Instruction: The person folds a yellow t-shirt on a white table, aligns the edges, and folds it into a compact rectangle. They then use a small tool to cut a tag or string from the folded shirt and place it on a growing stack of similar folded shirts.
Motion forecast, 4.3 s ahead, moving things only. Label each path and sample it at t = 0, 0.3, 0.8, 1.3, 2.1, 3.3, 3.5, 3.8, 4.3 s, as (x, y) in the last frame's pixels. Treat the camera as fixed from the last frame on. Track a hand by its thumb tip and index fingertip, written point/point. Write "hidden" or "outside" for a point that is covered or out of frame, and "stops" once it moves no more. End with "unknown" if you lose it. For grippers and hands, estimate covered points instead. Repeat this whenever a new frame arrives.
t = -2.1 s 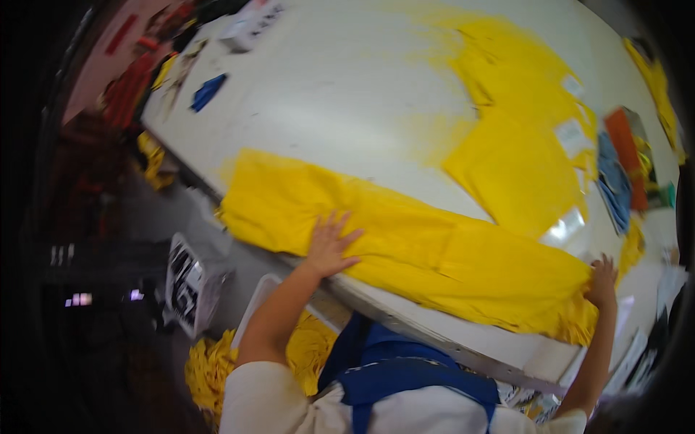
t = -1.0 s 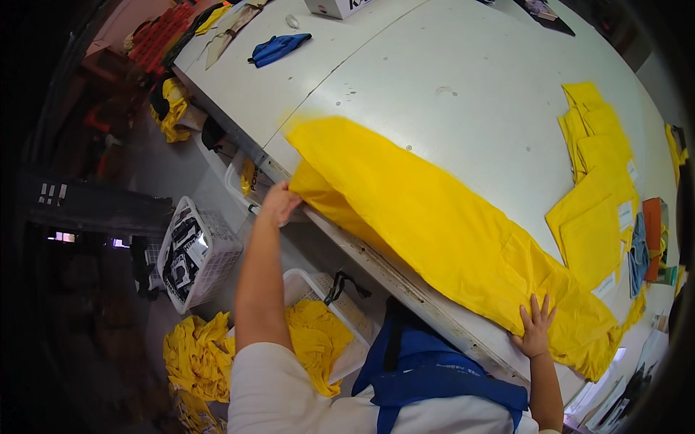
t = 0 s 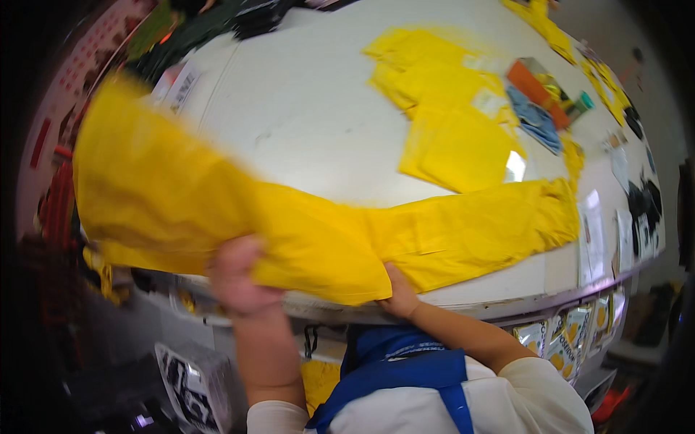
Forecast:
yellow shirt: (347, 244) (480, 220) (487, 232) (476, 237) (486, 230) (488, 231) (492, 230) (520, 222) (543, 228)
left hand: (264, 242)/(256, 194) (540, 251)/(548, 235) (403, 296)/(385, 264) (362, 284)/(369, 265) (439, 258)/(439, 231) (383, 229)/(364, 212) (387, 240)/(375, 230) (526, 226)/(500, 189) (528, 267)/(538, 234)
right hand: (372, 297)/(370, 269) (371, 284)/(375, 271) (561, 232)/(559, 230) (551, 243)/(554, 245) (563, 220)/(574, 216) (539, 212)/(553, 196) (504, 225)/(499, 207) (493, 222)/(486, 206) (500, 214)/(493, 202)

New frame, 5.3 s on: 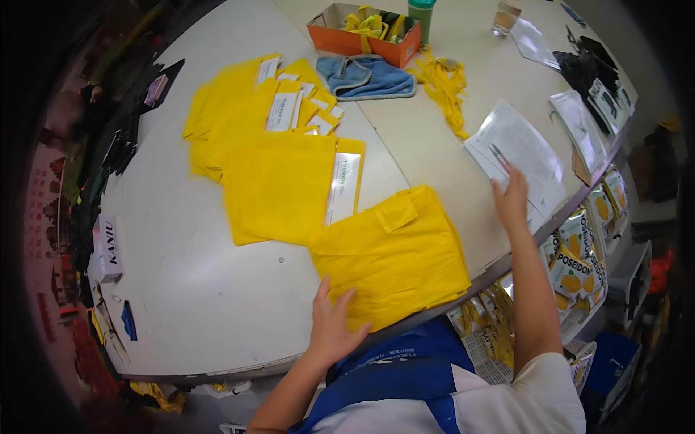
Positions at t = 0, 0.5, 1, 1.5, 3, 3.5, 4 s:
small thread snips: (502, 159) (489, 169) (416, 233) (415, 229) (477, 181) (477, 181) hidden
left hand: (361, 317)/(355, 282) (388, 223)/(381, 222) (384, 224)/(381, 224) (384, 224)/(381, 223) (404, 254)/(401, 231) (401, 316)/(418, 295) (393, 313)/(395, 302)
right hand: (486, 190)/(498, 172) (493, 185)/(488, 178) (423, 242)/(425, 225) (421, 238)/(423, 220) (460, 190)/(468, 165) (384, 214)/(374, 187) (410, 247)/(406, 224)

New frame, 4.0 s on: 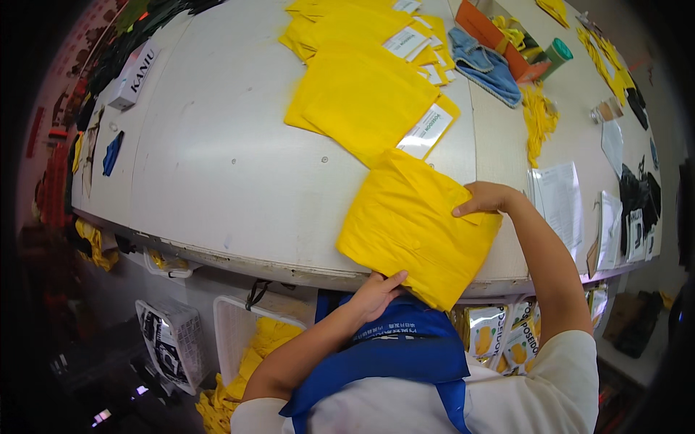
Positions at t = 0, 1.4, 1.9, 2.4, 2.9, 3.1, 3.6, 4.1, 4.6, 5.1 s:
yellow shirt: (418, 228) (484, 171) (486, 175) (494, 183) (503, 179) (501, 183) (505, 183) (503, 179) (499, 179) (496, 185)
yellow pouch with white label: (375, 109) (367, 102) (394, 88) (367, 122) (369, 127) stops
left hand: (399, 270)/(402, 262) (387, 155)/(360, 143) (416, 147)/(402, 119) (376, 187)/(379, 182) (441, 244)/(438, 240) (436, 242)/(434, 244) (445, 245)/(456, 235) (455, 248)/(460, 239) (459, 238)/(460, 232) (436, 274)/(433, 276)
right hand: (454, 217)/(451, 200) (487, 224)/(471, 194) (501, 209)/(477, 189) (503, 222)/(476, 196) (499, 231)/(469, 201) (498, 236)/(468, 205) (503, 244)/(472, 210) (500, 246)/(470, 213) (492, 247)/(466, 212) (480, 242)/(469, 208)

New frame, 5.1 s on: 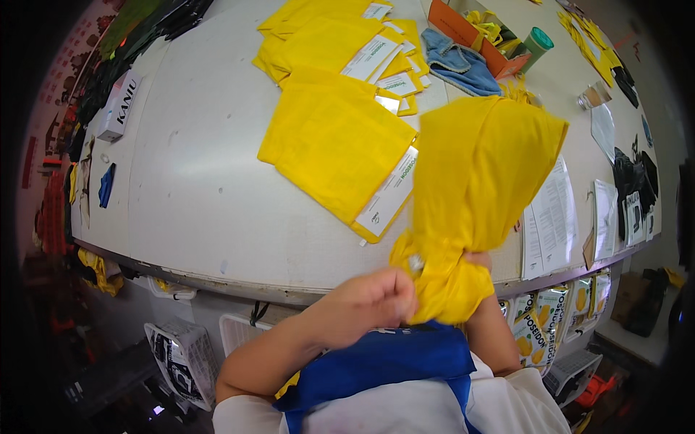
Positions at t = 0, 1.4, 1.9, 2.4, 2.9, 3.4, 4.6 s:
yellow shirt: (472, 201) (455, 211) (400, 211) (404, 207) stops
small thread snips: (516, 224) (516, 224) (516, 224) (506, 205) (433, 228) (422, 219) (427, 229)
left hand: (405, 302)/(403, 304) (403, 206)/(410, 202) (356, 229)/(338, 200) (405, 256)/(405, 228) (387, 241)/(387, 237) (382, 237)/(381, 228) (389, 248)/(393, 243)
right hand: (463, 255)/(451, 220) (446, 242)/(424, 226) (479, 221)/(486, 206) (505, 213)/(503, 208) (429, 252)/(431, 234) (414, 237)/(411, 222) (417, 250)/(421, 241)

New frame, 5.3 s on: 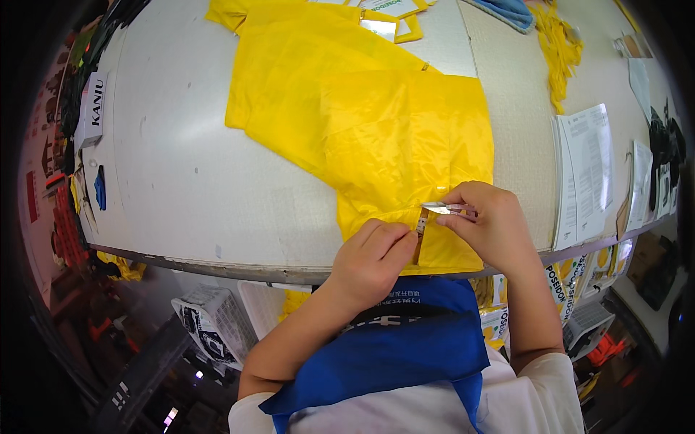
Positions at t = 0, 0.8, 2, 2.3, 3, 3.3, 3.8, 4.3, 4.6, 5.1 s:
yellow shirt: (409, 168) (408, 168) (420, 187) (416, 184) (484, 178) (453, 171) (406, 215) (401, 255) (407, 233) (408, 227)
small thread snips: (445, 208) (467, 178) (515, 149) stops
yellow pouch with white label: (304, 103) (304, 103) (304, 103) (304, 103) (313, 115) (312, 146) (257, 159) (287, 156) (331, 137) (350, 128)
left hand: (402, 247)/(415, 235) (406, 250)/(415, 235) (378, 223)/(377, 192) (412, 217)/(406, 202) (383, 180)/(376, 157) (327, 204)/(335, 184) (311, 235)/(317, 212) (355, 246)/(312, 228) (341, 226)/(317, 203) (344, 230)/(312, 203)
right hand: (443, 222)/(450, 204) (468, 186)/(476, 171) (477, 209)/(465, 156) (448, 183)/(444, 147) (482, 210)/(508, 160) (469, 223)/(476, 163) (426, 241)/(418, 185) (391, 251)/(390, 181) (396, 210)/(406, 145) (402, 166)/(403, 131)

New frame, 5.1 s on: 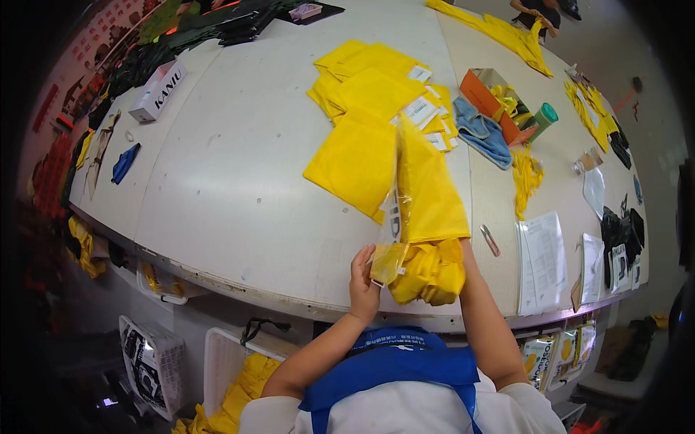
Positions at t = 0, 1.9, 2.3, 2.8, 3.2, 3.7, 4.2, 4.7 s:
yellow shirt: (428, 269) (404, 293) (403, 290) (403, 292) (399, 296) (394, 283) (391, 296) (343, 259)
yellow pouch with white label: (424, 195) (396, 225) (395, 222) (396, 228) (402, 226) (394, 213) (388, 220) (405, 253)
left hand: (384, 268)/(369, 245) (381, 286)/(382, 275) (380, 286)/(376, 267) (405, 303)/(410, 288) (380, 281)/(373, 263) (378, 280)/(366, 257) (373, 296)/(357, 269) (328, 226)/(332, 220)
right hand: (434, 227)/(433, 213) (372, 226)/(378, 201) unknown

